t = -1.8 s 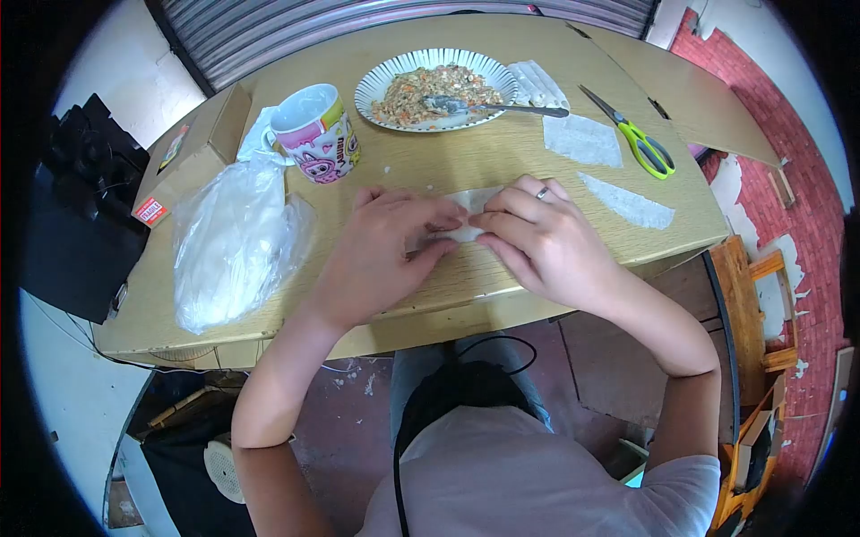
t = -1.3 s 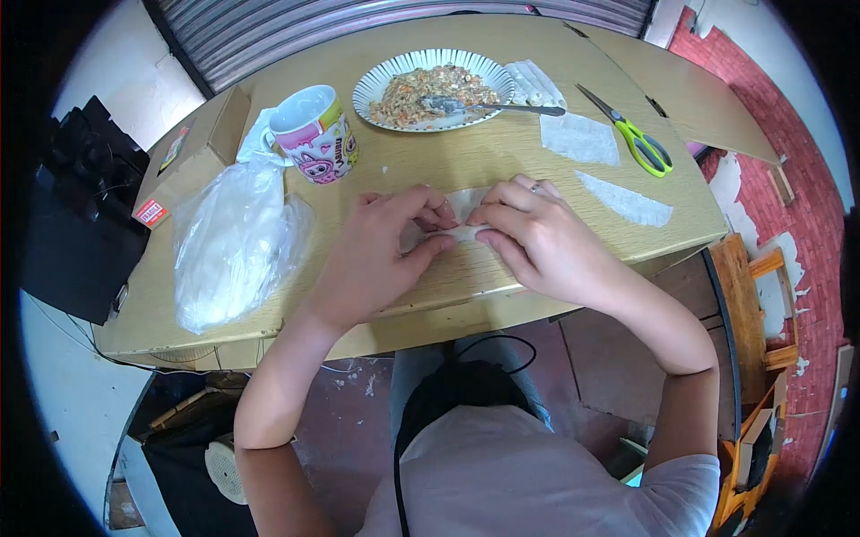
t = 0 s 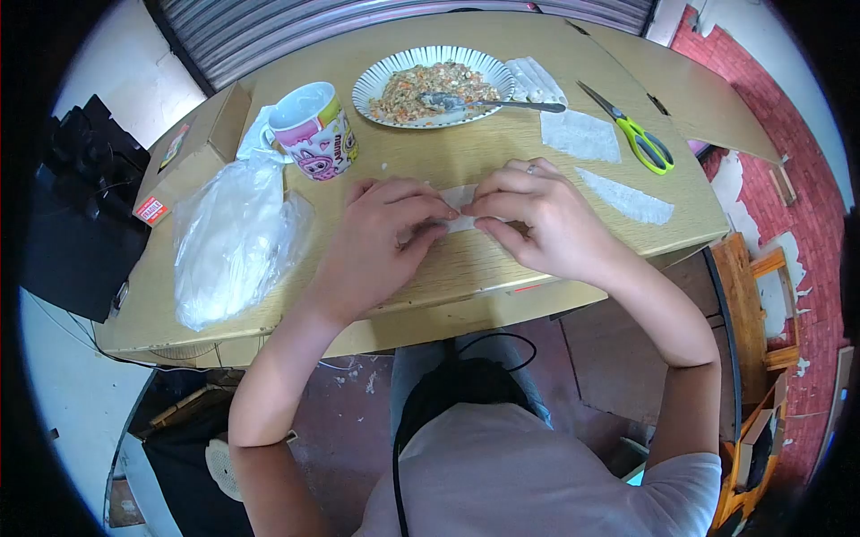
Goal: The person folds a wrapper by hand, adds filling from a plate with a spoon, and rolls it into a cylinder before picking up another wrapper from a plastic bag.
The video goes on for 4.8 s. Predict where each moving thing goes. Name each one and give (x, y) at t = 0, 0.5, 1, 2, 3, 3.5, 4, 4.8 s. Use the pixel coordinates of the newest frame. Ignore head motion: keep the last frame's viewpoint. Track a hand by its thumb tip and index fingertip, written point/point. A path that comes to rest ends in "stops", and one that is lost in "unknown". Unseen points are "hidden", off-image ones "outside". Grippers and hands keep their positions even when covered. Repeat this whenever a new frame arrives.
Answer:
left hand: (438, 231)/(445, 217) (435, 235)/(446, 216) (436, 234)/(444, 216) (438, 223)/(447, 209) (409, 248)/(453, 210) stops
right hand: (488, 227)/(476, 213) (491, 230)/(475, 212) (493, 227)/(477, 214) (492, 206)/(478, 194) (522, 226)/(497, 212) (490, 124)/(477, 97) (255, 178)/(300, 142) (260, 76)/(293, 85)

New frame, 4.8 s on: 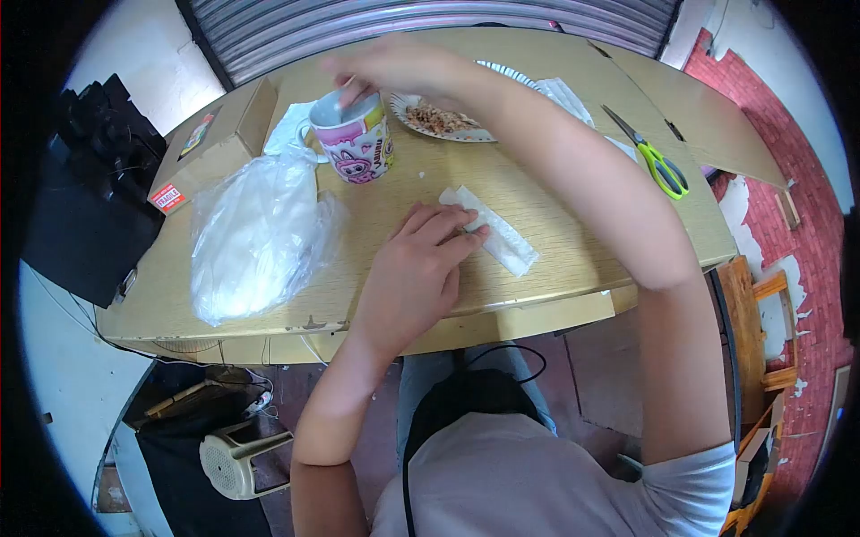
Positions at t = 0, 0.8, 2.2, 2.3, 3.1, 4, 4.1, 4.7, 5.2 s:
right hand: (309, 69)/(334, 82) (518, 235)/(503, 200) (505, 248)/(485, 178) (516, 264)/(495, 201) (341, 150)/(338, 117) (285, 127)/(323, 135) (294, 82)/(326, 112) (534, 91)/(476, 128) (544, 277)/(529, 239)

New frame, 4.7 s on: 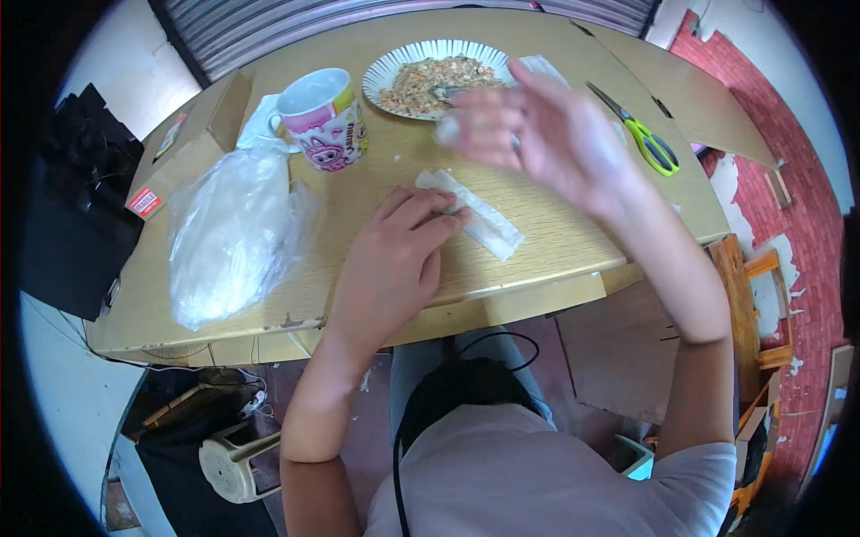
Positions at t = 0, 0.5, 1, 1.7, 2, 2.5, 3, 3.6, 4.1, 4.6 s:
right hand: (512, 62)/(450, 105) (530, 260)/(513, 221) (528, 296)/(508, 224) (538, 308)/(515, 216) (538, 310)/(513, 217) (505, 254)/(482, 192) (477, 216)/(456, 171) (271, 139)/(297, 112) (269, 160)/(300, 135) (485, 111)/(456, 136)

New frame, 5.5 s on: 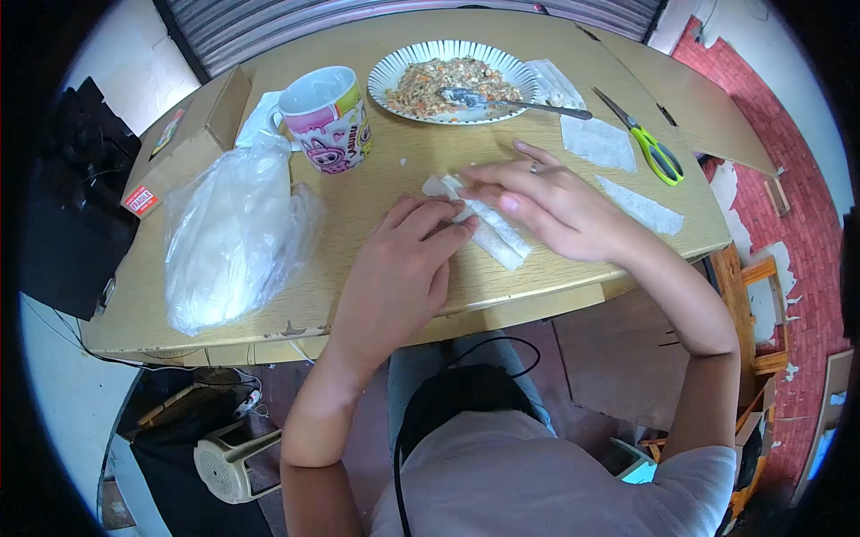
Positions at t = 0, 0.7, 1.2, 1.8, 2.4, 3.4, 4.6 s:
left hand: (439, 250)/(470, 226) (442, 254)/(470, 226) (441, 252)/(471, 223) (439, 251)/(472, 223) (438, 253)/(473, 224) (438, 252)/(471, 223) (427, 234)/(470, 216)
right hand: (499, 200)/(468, 172) (534, 252)/(507, 214) (553, 287)/(536, 241) (556, 287)/(537, 238) (546, 299)/(536, 247) (549, 275)/(524, 212) (522, 277)/(528, 261)

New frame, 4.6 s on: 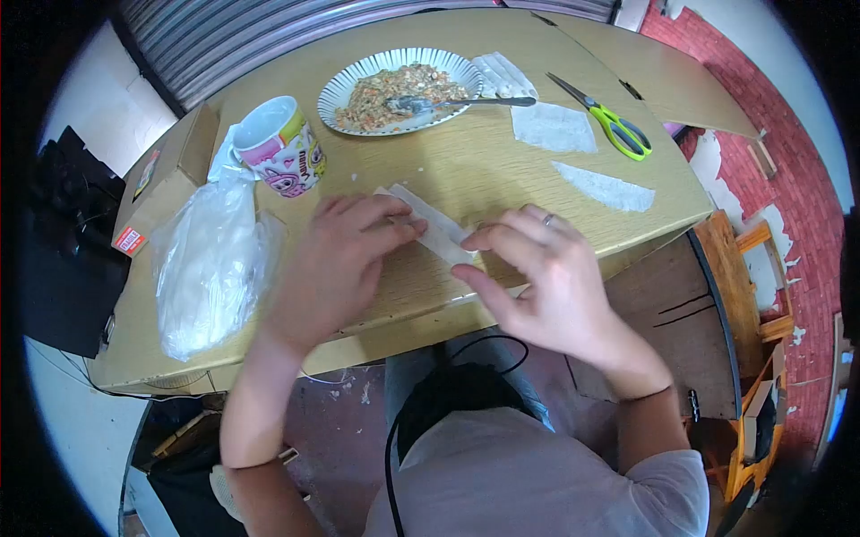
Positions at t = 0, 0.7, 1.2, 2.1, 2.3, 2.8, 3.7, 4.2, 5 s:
rolled spring roll wrapper: (433, 227) (439, 240) (443, 262) (437, 252) (436, 249) (438, 238) (431, 214) (432, 210) (532, 61)
left hand: (374, 245)/(413, 222) (393, 248)/(412, 234) (409, 286)/(419, 269) (384, 271)/(408, 258) (398, 267)/(406, 251) (398, 270)/(412, 241) (394, 232)/(410, 210) (420, 221)/(421, 199) (422, 146)/(425, 104)
right hand: (472, 276)/(475, 259) (485, 275)/(478, 255) (491, 281)/(485, 261) (485, 234)/(482, 230) (483, 230)/(469, 228) (480, 238)/(462, 223) (489, 209)/(466, 199) (469, 192)/(464, 180) (517, 54)/(527, 58)

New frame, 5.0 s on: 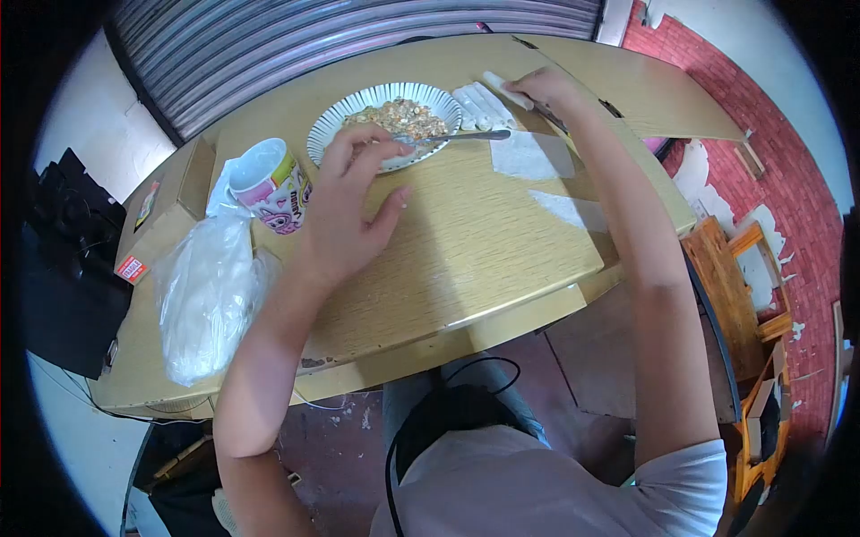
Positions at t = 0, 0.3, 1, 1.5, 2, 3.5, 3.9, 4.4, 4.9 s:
square white wrapper sheet: (532, 156) (532, 156) (532, 156) (532, 156) (532, 156) (406, 270) (404, 263) (416, 276) (416, 276)
tapered white wrapper strip: (574, 211) (574, 211) (574, 211) (574, 211) (574, 211) (574, 211) (574, 211) (574, 211) (537, 225)
left hand: (402, 186)/(403, 147) (405, 203)/(412, 172) (411, 215)/(418, 187) (410, 211)/(415, 184) (401, 200)/(403, 181) (368, 259)/(367, 239) (357, 250)/(348, 217) (321, 273)/(317, 237) (413, 237)/(416, 198)
right hand: (496, 83)/(507, 86) (499, 99)/(509, 98) (503, 102)/(505, 99) (511, 79)/(512, 75) (557, 135)/(556, 125) (446, 241)/(452, 223) (453, 225)/(455, 195) (570, 176)/(580, 156) (553, 223)/(563, 207)

